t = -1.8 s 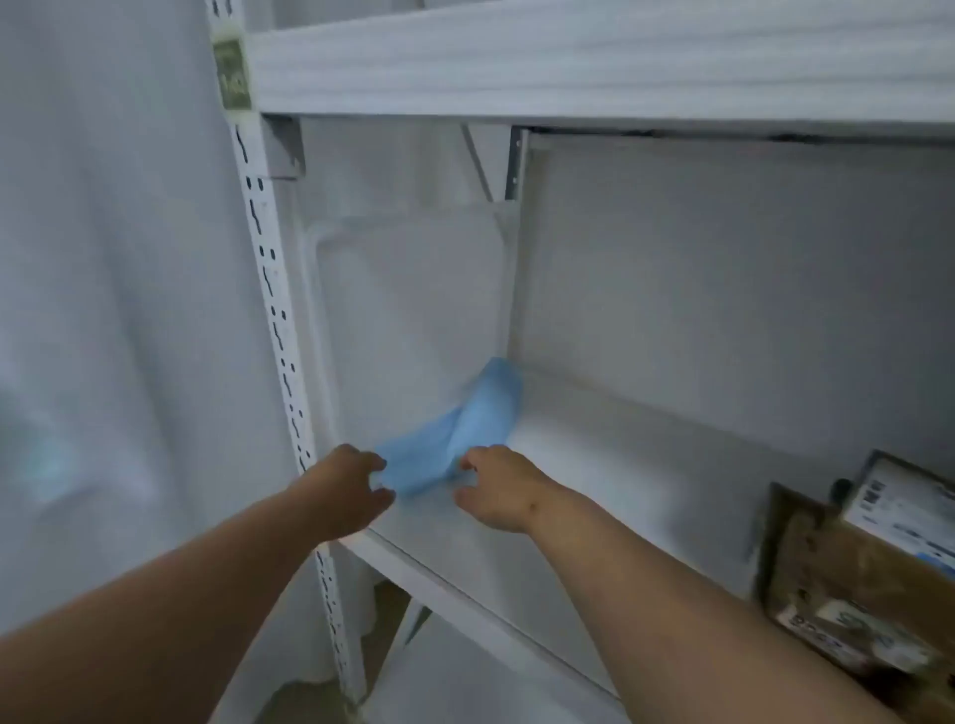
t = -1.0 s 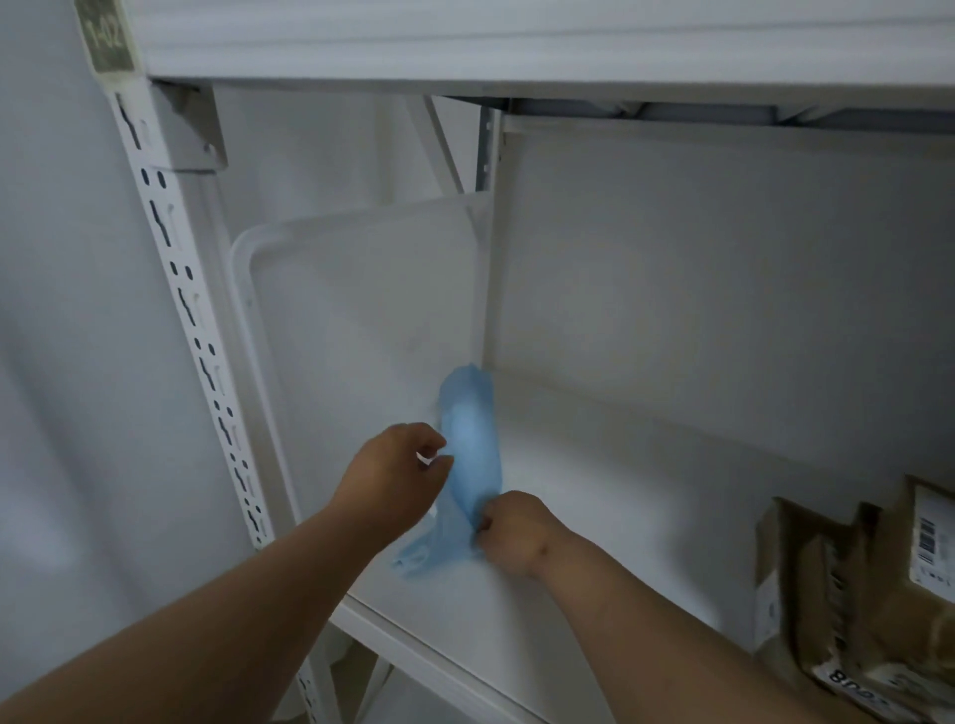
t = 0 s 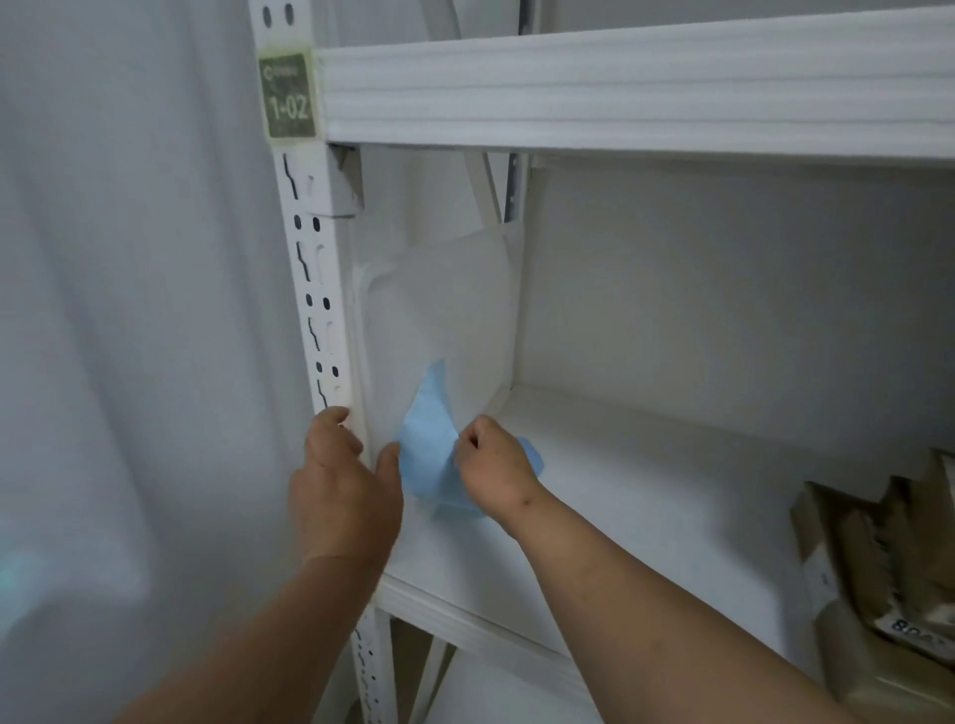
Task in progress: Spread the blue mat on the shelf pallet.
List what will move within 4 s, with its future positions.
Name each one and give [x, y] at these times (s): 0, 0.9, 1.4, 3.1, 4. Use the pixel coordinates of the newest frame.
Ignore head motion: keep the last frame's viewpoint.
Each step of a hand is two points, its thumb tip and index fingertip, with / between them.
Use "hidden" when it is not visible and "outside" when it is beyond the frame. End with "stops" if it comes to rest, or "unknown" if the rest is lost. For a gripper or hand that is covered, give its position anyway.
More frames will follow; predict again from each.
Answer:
blue and white mat: [433, 448] [418, 396] [469, 395] [643, 651] [631, 685]
translucent white plastic tray: [440, 358] [449, 336] [494, 352] [569, 482] [591, 520]
left hand: [392, 443]/[345, 413] [403, 415]/[374, 369] [439, 441]/[458, 421] [464, 414]/[448, 403] [546, 582]/[530, 523]
right hand: [465, 439]/[460, 449] [448, 405]/[437, 411] [468, 401]/[462, 412] [571, 516]/[584, 522] [589, 568]/[607, 594]

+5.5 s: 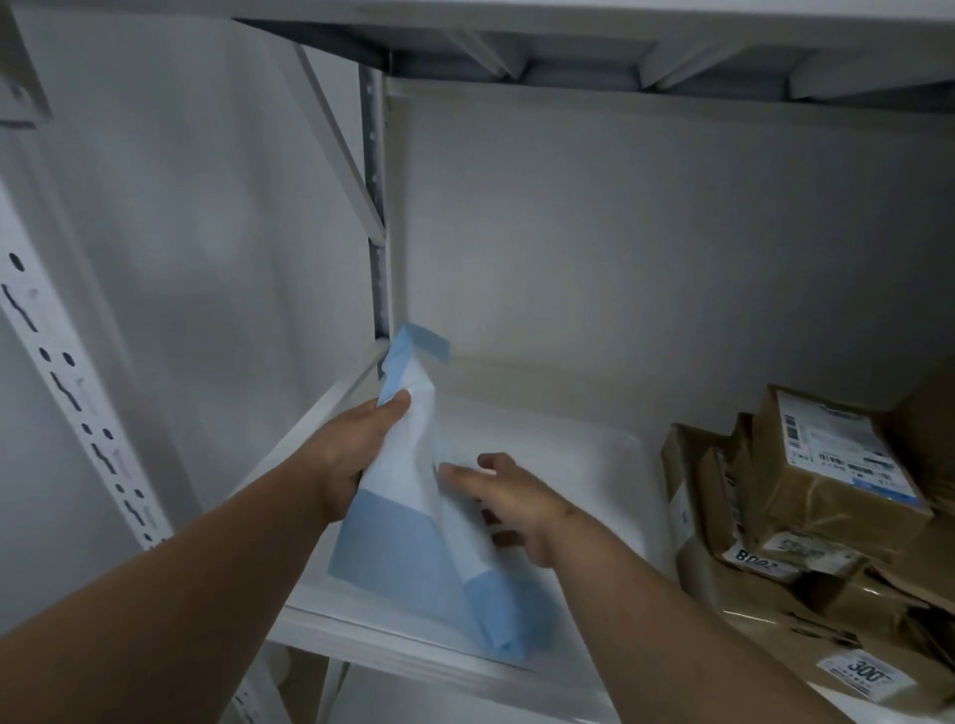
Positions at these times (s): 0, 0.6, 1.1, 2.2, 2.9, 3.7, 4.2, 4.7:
blue and white mat: [422, 508] [434, 479] [452, 513] [479, 475] [472, 485] [427, 501] [443, 491] [461, 499]
left hand: [411, 388]/[419, 403] [343, 407]/[348, 425] [390, 452]/[350, 392] [378, 480]/[350, 482] [376, 464]/[362, 466] [347, 469]/[363, 450] [324, 471]/[319, 477] [320, 516]/[330, 472]
right hand: [438, 469]/[471, 465] [582, 493]/[579, 493] [570, 489]/[570, 491] [453, 496]/[456, 475] [441, 487]/[442, 474] [430, 352]/[425, 343] [469, 326]/[476, 332] [494, 316]/[487, 312]

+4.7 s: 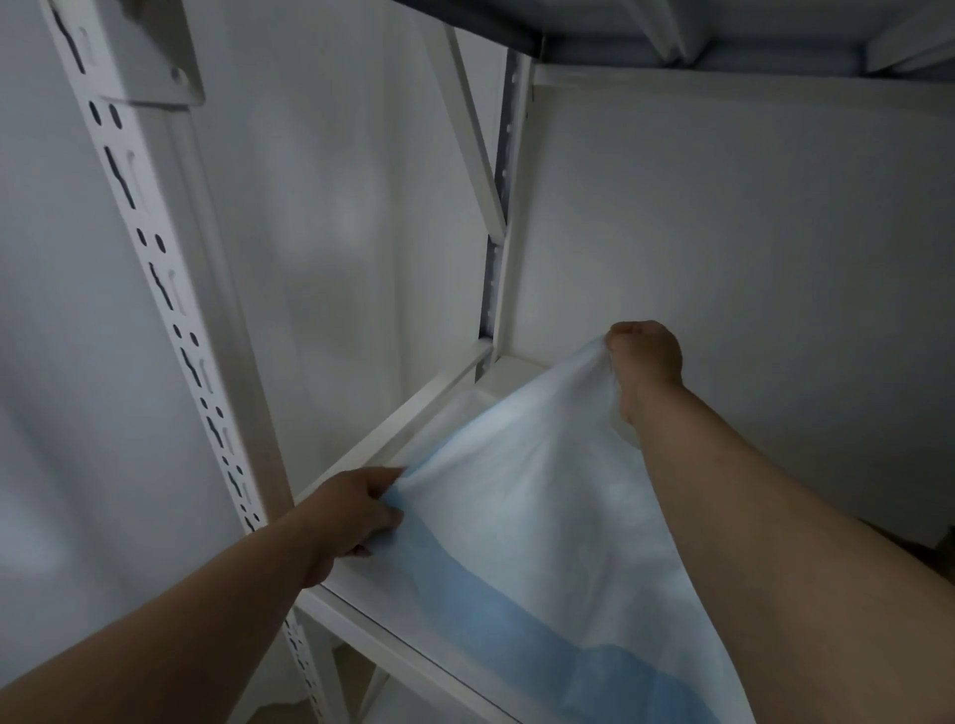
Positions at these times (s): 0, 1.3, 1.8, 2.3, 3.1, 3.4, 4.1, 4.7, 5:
blue and white mat: [545, 537] [549, 538] [537, 559] [537, 558] [538, 537] [547, 541] [550, 557] [542, 549] [538, 548]
left hand: [398, 519]/[414, 475] [402, 500]/[388, 457] [426, 519]/[423, 485] [479, 536]/[462, 497] [594, 638]/[629, 583] [609, 517]/[627, 558] [575, 517]/[578, 517] [557, 461]/[565, 509] [573, 455]/[580, 491]
right hand: [615, 336]/[607, 330] [455, 497]/[470, 468] [457, 501]/[481, 476] [569, 517]/[577, 494] [697, 554]/[677, 578] [673, 548]/[654, 534] [646, 526]/[649, 533] [637, 470]/[627, 472] [607, 475]/[572, 482]

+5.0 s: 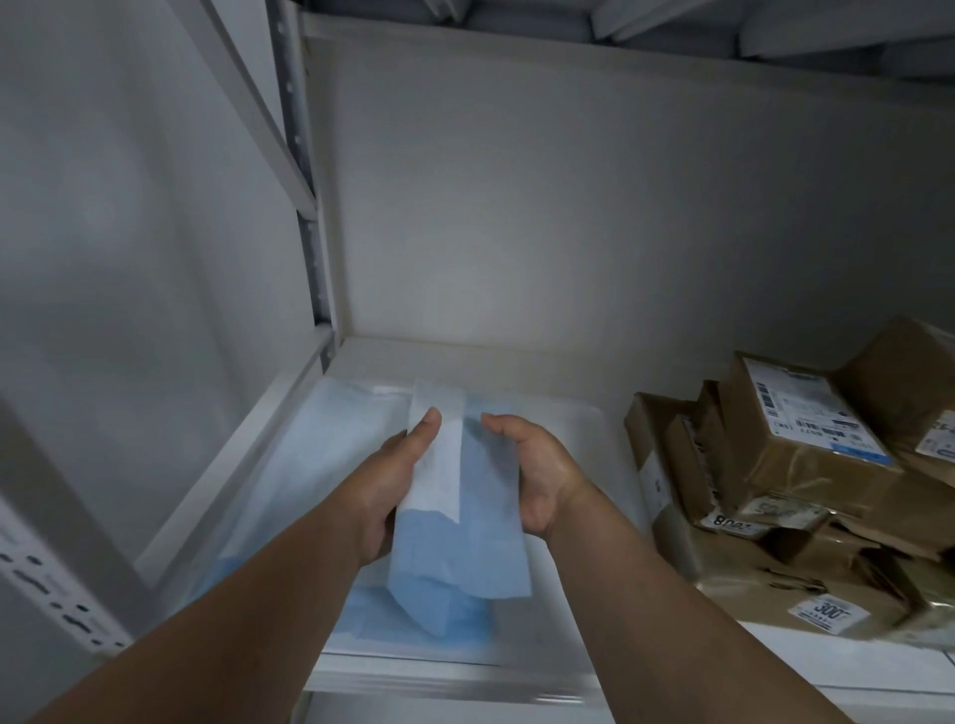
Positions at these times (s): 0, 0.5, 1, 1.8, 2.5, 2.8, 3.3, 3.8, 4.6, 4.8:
blue and white mat: [433, 508] [409, 516] [402, 527] [406, 528] [424, 497] [419, 494] [409, 501] [409, 507] [455, 516] [452, 515]
left hand: [444, 412]/[457, 443] [391, 443]/[391, 444] [419, 451]/[420, 472] [411, 418]/[435, 439] [489, 452]/[467, 426] [602, 512]/[582, 435] [519, 590]/[589, 546] [546, 551]/[593, 525] [435, 508]/[420, 470] [417, 504]/[398, 467]
right hand: [477, 421]/[448, 437] [457, 437]/[432, 442] [427, 488]/[404, 441] [412, 378]/[431, 413] [529, 398]/[524, 411] [558, 417]/[556, 413] [553, 416]/[554, 411] [550, 418]/[548, 416] [622, 474]/[609, 475] [614, 485]/[596, 494]

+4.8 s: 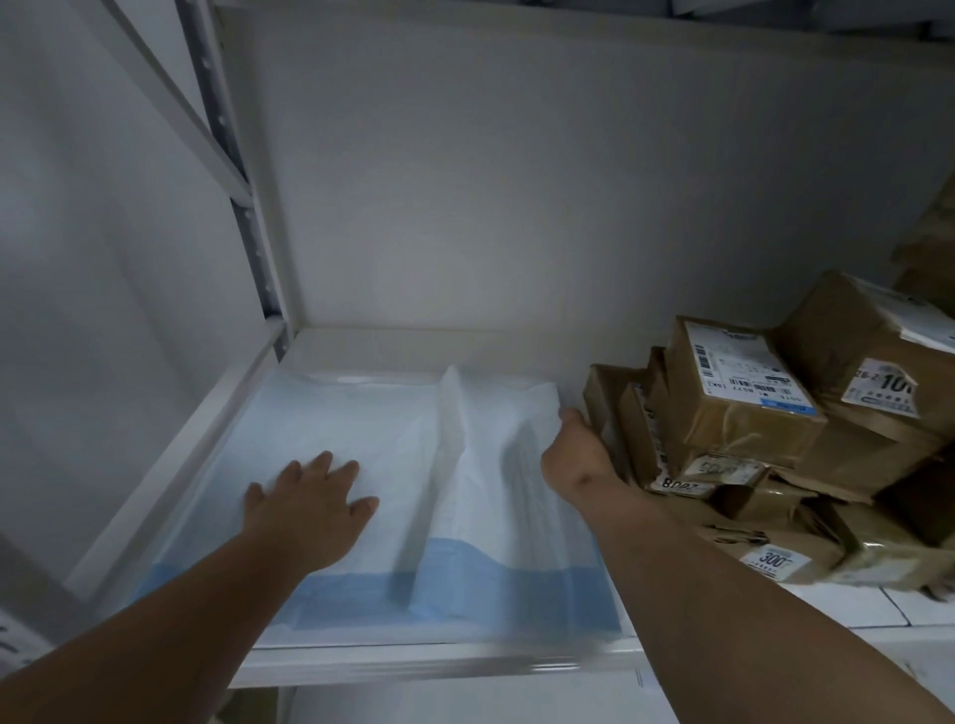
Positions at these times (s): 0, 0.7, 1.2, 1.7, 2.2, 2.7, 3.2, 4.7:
blue and white mat: [410, 500] [395, 498] [374, 492] [380, 486] [375, 497] [388, 498] [380, 501] [389, 510]
left hand: [372, 492]/[354, 457] [397, 481]/[372, 448] [457, 552]/[432, 462] [452, 606]/[443, 484] [463, 594]/[452, 486] [341, 477]/[316, 427] [220, 447]/[211, 433] [384, 565]/[376, 459]
right hand: [571, 457]/[555, 467] [493, 465]/[518, 430] [472, 470]/[495, 422] [459, 490]/[498, 431] [457, 486]/[489, 438] [461, 486]/[484, 444] [454, 479]/[480, 439] [460, 497]/[486, 429]

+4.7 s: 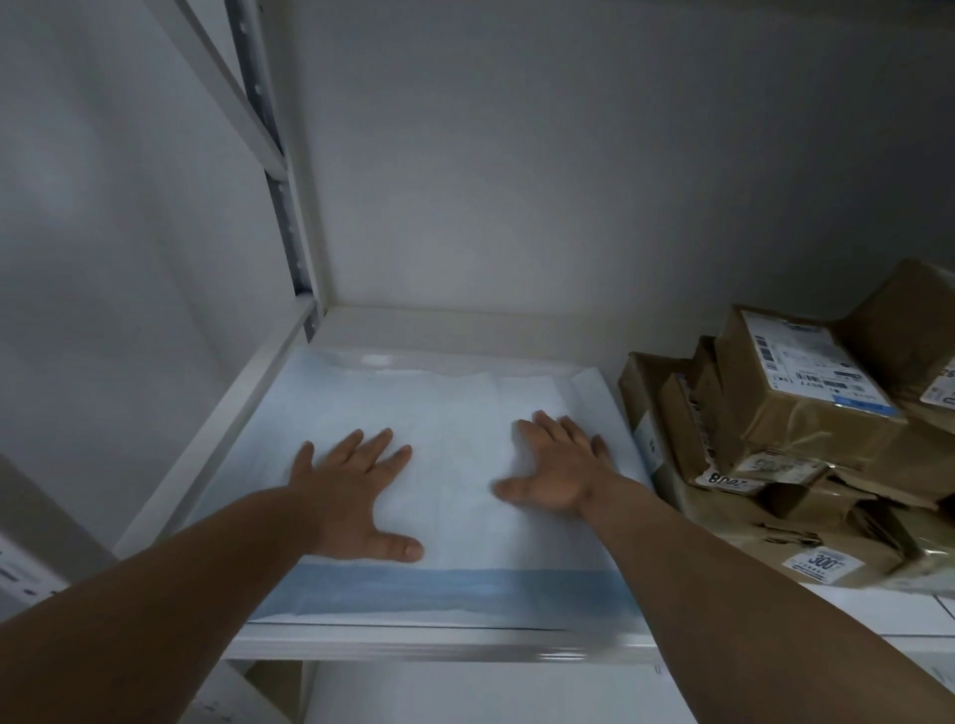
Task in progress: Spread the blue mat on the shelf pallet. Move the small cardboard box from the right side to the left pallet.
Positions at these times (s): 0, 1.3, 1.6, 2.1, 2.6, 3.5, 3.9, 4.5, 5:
small cardboard box with blue-striped label: [809, 391] [809, 391] [809, 391] [809, 391] [810, 389] [814, 384] [749, 344] [480, 357] [295, 394]
small cardboard box with '10' sticker: [906, 340] [906, 340] [906, 340] [906, 340] [906, 340] outside outside [651, 335] [399, 376]
left hand: [422, 548]/[410, 440] [473, 544]/[447, 446] [537, 506]/[487, 429] [593, 402]/[580, 388] [736, 375]/[742, 389] [798, 363]/[754, 397] [708, 376]/[707, 390] [447, 384]/[449, 389] [253, 386]/[257, 397]
right hand: [494, 483]/[520, 415] [488, 461]/[508, 423] [518, 436]/[522, 407] [609, 385]/[589, 364] [825, 345]/[797, 323] [951, 338]/outside outside [682, 302]/[661, 313] [390, 370]/[433, 353]

